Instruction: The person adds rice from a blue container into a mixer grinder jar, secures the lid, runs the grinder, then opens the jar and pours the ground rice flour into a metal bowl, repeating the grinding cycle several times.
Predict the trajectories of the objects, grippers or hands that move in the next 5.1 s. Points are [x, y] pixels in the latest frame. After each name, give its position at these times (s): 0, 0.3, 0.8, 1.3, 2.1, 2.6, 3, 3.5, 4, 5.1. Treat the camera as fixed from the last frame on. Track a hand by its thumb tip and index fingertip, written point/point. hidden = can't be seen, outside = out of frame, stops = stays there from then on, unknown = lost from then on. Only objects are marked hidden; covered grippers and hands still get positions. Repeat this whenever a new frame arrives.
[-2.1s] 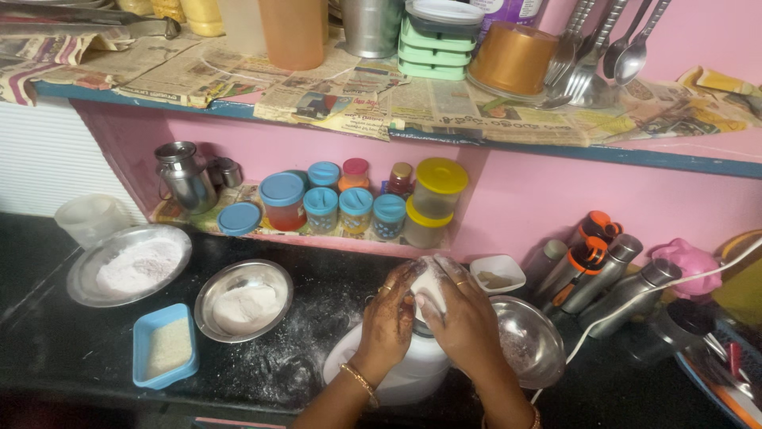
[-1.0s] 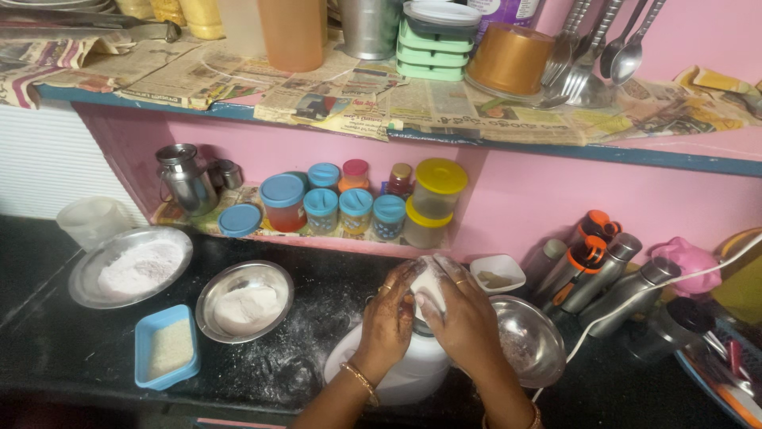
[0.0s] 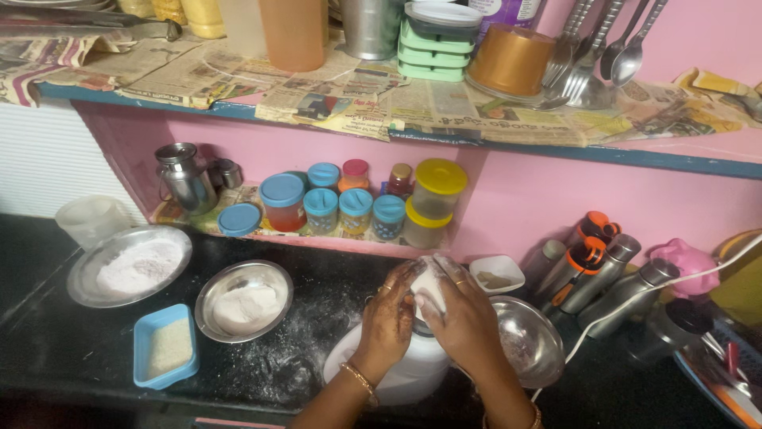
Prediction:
white round grinder jar lid: [427, 290] [428, 289] [429, 287] [430, 287] [428, 288] [423, 288] [422, 288] [419, 294] [419, 296] [412, 289]
left hand: [408, 297]/[419, 264] [410, 295]/[419, 264] [411, 294]/[419, 265] [410, 295]/[419, 265] [411, 296]/[421, 265] [347, 357]/[354, 343] [348, 364]/[347, 354] [345, 365]/[343, 354] [343, 366]/[342, 357] [201, 409]/[190, 394]

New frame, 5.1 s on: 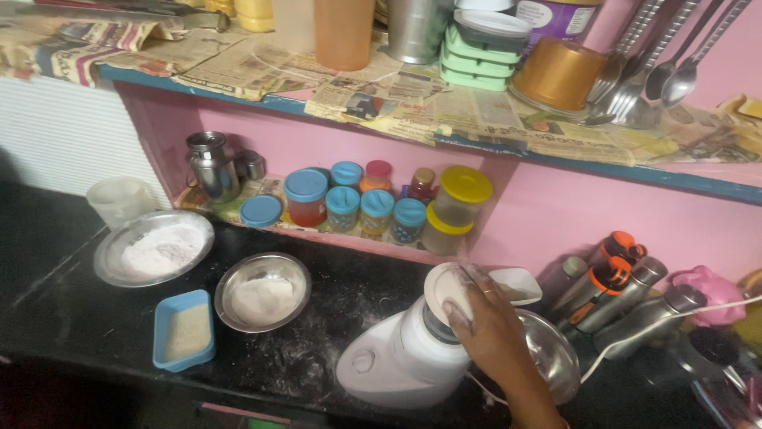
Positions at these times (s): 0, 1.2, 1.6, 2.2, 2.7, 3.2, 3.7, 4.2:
white round grinder jar lid: [452, 293] [473, 289] [474, 272] [336, 337] [322, 355] [311, 361] stops
small steel grinder jar: [439, 324] [439, 324] [439, 324] [439, 324] [439, 324] [473, 300] [476, 304] [422, 316]
left hand: [216, 397]/[206, 382] [455, 314]/[465, 288] [435, 283]/[444, 274] [309, 347]/[312, 343] [326, 366]/[310, 345] [488, 339]/[451, 270] [498, 338]/[440, 274] [411, 353]/[381, 291]
right hand: [448, 307]/[461, 272] [483, 315]/[479, 286] [498, 293]/[493, 267] [490, 309]/[499, 279] [495, 312]/[496, 292] [495, 310]/[488, 288] [501, 299]/[486, 278] [460, 308]/[439, 285]

